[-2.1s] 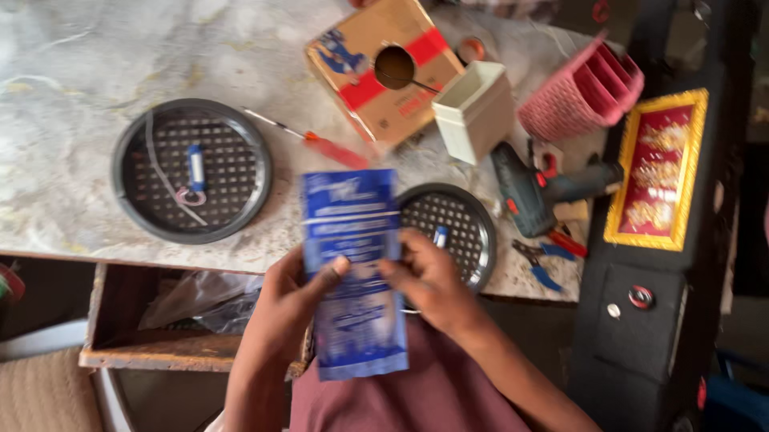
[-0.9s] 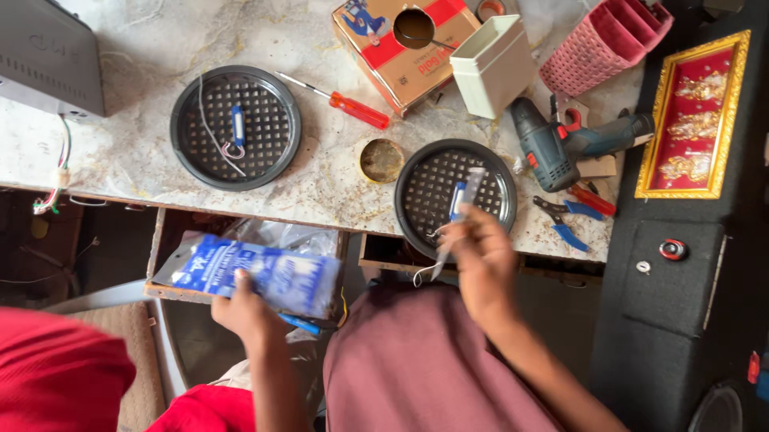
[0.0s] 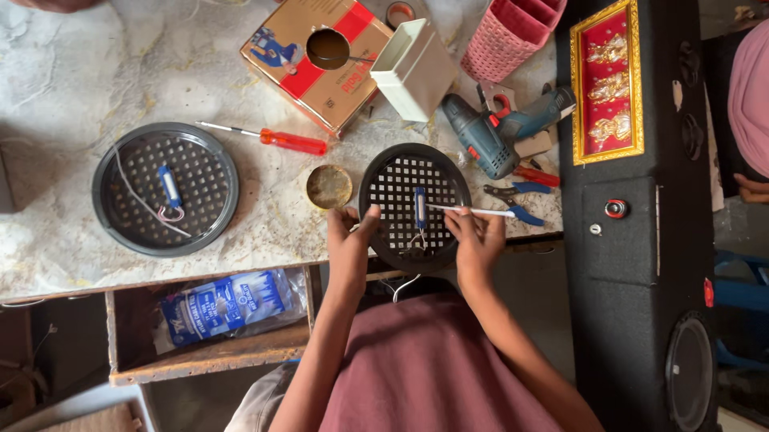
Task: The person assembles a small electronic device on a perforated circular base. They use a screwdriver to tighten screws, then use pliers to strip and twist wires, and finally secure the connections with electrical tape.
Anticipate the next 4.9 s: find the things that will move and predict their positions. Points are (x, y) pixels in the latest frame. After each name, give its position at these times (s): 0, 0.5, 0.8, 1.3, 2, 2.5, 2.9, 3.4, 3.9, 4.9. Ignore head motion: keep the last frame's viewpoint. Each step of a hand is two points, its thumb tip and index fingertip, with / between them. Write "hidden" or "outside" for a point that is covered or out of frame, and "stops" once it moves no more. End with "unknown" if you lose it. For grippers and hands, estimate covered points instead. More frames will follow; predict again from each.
white cable tie: (472, 210) (471, 209) (474, 210) (472, 205) (459, 202) (434, 210) (419, 204) (409, 197) (411, 195) (407, 200)
round black speaker grille with wired LED module: (415, 208) (418, 205) (418, 203) (420, 199) (415, 198) (402, 211) (399, 203) stops
left hand: (370, 211)/(361, 216) (380, 195)/(396, 190) (381, 198)/(404, 197) (386, 185)/(405, 187) (378, 191)/(376, 187) (395, 212)/(396, 203) (395, 208)/(398, 197) (398, 205)/(407, 193) (397, 205)/(410, 183) (404, 206)/(407, 193)
right hand: (465, 211)/(471, 213) (466, 207)/(472, 209) (470, 208)/(474, 210) (464, 202)/(466, 203) (442, 201)/(447, 205) (422, 211)/(427, 206) (420, 206)/(420, 196) (423, 201)/(421, 191) (421, 208)/(417, 193) (415, 199)/(420, 198)

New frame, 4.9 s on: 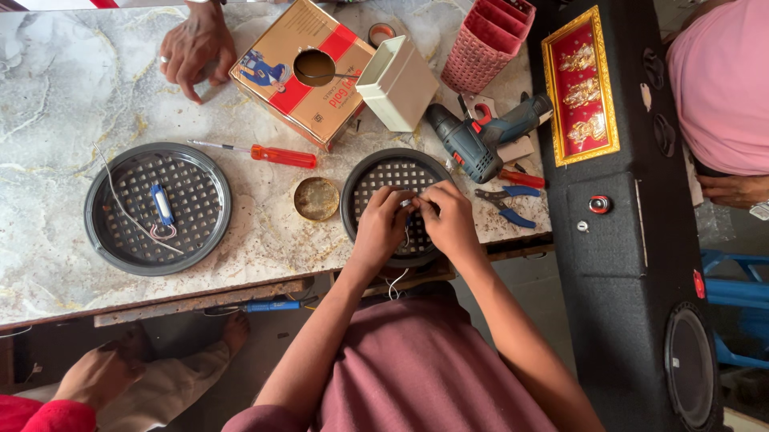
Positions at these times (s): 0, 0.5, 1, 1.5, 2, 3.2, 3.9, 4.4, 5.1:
white cable tie: (410, 200) (414, 206) (418, 206) (416, 204) (430, 202) (433, 197) (430, 201) stops
left hand: (407, 206)/(410, 192) (409, 209)/(405, 205) (411, 211)/(405, 204) (410, 218)/(407, 197) (411, 217)/(412, 198) (418, 224)/(412, 199) (411, 223)/(404, 190) (406, 223)/(407, 188) (398, 221)/(403, 184)
right hand: (418, 199)/(422, 198) (426, 202)/(431, 199) (429, 197)/(434, 197) (423, 194)/(429, 198) (452, 193)/(454, 193) (430, 217)/(433, 206) (425, 200)/(428, 200) (418, 199)/(421, 199) (418, 203)/(421, 206)

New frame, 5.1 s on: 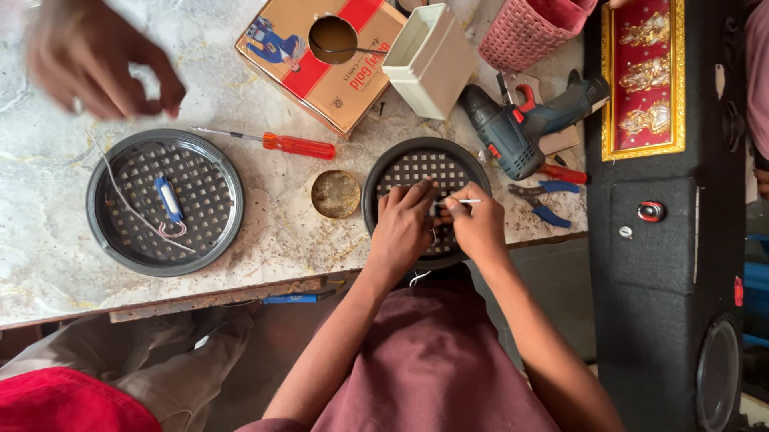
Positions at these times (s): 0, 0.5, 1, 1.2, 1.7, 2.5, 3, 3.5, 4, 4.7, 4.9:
white cable tie: (458, 202) (447, 199) (463, 202) (431, 202) (424, 207) (405, 212) (388, 218) (411, 194) (405, 200) (445, 194) (449, 192)
round black speaker grille with wired LED module: (427, 203) (427, 203) (427, 203) (432, 208) (430, 208) (431, 215) (450, 204) (424, 208) stops
blue-handled cutting pliers: (538, 197) (538, 197) (542, 197) (540, 206) (536, 216) (552, 217) (552, 217) (552, 217) (542, 213) (500, 200) (475, 192)
left hand: (427, 223)/(435, 184) (434, 222)/(438, 195) (449, 219)/(442, 190) (438, 206)/(439, 199) (429, 208)/(433, 204) (453, 256)/(444, 220) (451, 225)/(437, 206) (423, 201)/(416, 202) (419, 202)/(412, 198) (433, 208)/(433, 185) (430, 223)/(430, 182)
right hand: (449, 199)/(451, 203) (435, 200)/(442, 202) (543, 212)/(563, 178) (536, 224)/(549, 193) (539, 224)/(547, 200) (508, 286)/(516, 271) (529, 282)/(534, 263) (485, 228)/(481, 231) (551, 241)/(550, 199) (507, 223)/(506, 208) (483, 219)/(472, 189)

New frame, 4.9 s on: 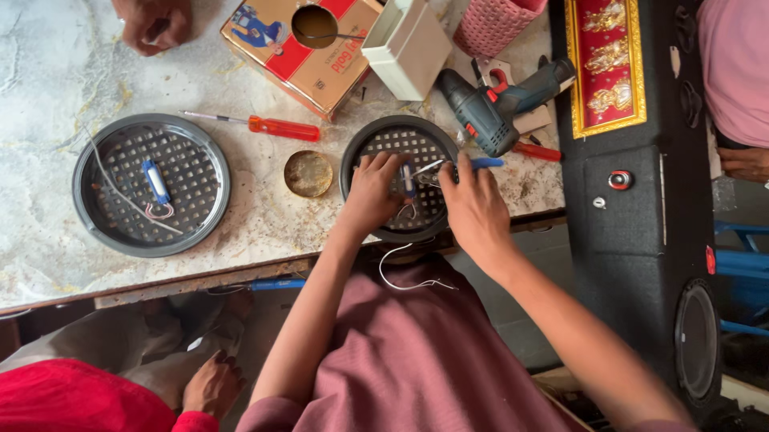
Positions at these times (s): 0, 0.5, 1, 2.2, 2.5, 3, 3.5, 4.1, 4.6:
white cable tie: (427, 168) (396, 165) (423, 167) (303, 192) hidden hidden hidden hidden hidden
round black speaker grille with wired LED module: (402, 179) (402, 179) (402, 179) (402, 179) (402, 179) (402, 179) (410, 173) (414, 162) (428, 165)
blue-handled cutting pliers: (452, 169) (433, 162) (446, 155) (498, 198) (509, 205) (518, 195) (544, 185) stops
left hand: (409, 201)/(408, 158) (408, 196)/(406, 158) (416, 177)/(412, 166) (305, 225)/(296, 212) (343, 285)/(334, 267) (410, 221)/(403, 222) (412, 239)/(400, 248) (427, 263)/(418, 258) (423, 259)/(422, 252)
right hand: (460, 194)/(449, 165) (438, 189)/(430, 157) (434, 193)/(431, 166) (498, 221)/(500, 190) (514, 229)/(513, 201) (485, 215)/(489, 188) (438, 198)/(437, 196) (479, 186)/(478, 178) (496, 168)/(496, 160)

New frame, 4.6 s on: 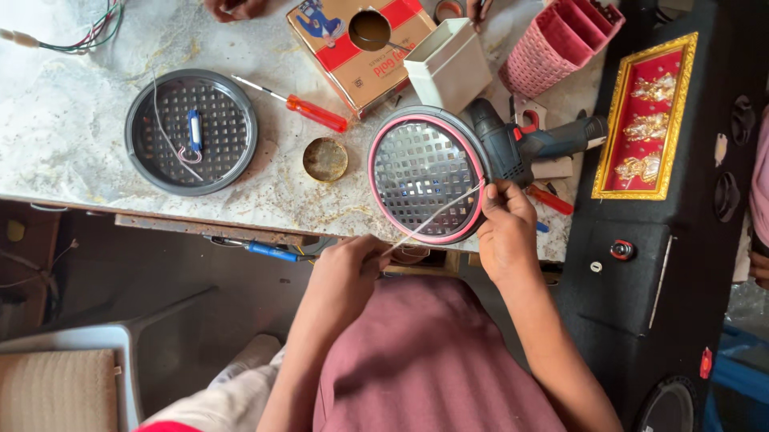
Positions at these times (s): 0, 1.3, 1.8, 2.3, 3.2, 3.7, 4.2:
left hand: (383, 252)/(385, 246) (455, 154)/(446, 147) (442, 151)/(434, 147) (450, 146)/(441, 148) (458, 159)/(460, 154) (454, 163)/(459, 157) (448, 169)/(454, 160)
right hand: (485, 192)/(487, 184) (485, 178)/(480, 177) (485, 174)/(479, 175) (479, 180)/(480, 176) (476, 180)/(474, 174) (473, 177)/(474, 181) (469, 177)/(469, 181)

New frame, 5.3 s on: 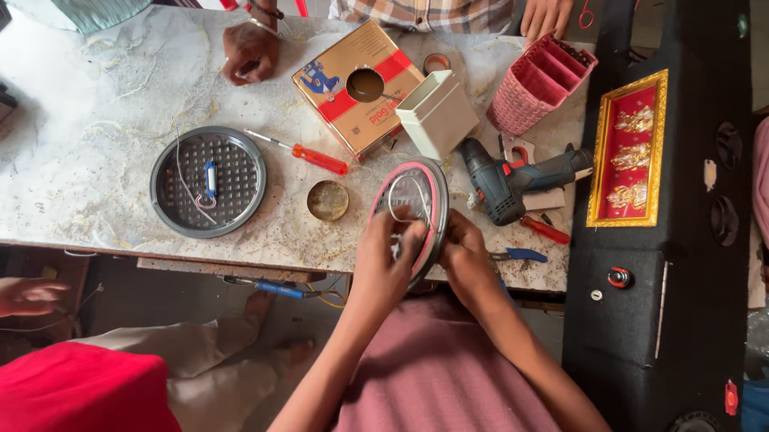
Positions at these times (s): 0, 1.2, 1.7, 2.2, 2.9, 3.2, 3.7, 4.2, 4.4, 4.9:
round black speaker grille with wired LED module: (410, 222) (385, 247) (396, 228) stops
left hand: (421, 236)/(408, 213) (347, 261)/(331, 228) (388, 297)/(381, 288) (370, 257)/(367, 256) (367, 258)/(366, 254) (363, 258)/(368, 252) (365, 260)/(364, 255) (368, 260)/(364, 259) (370, 260)/(366, 258) (362, 275)/(371, 286)
right hand: (431, 241)/(422, 219) (459, 273)/(456, 276) (462, 217)/(464, 206) (392, 256)/(393, 249) (381, 268)/(385, 264) (386, 264)/(385, 259) (385, 255)/(385, 255) (383, 257)/(385, 253) (384, 256)/(385, 252) (377, 277)/(373, 271)

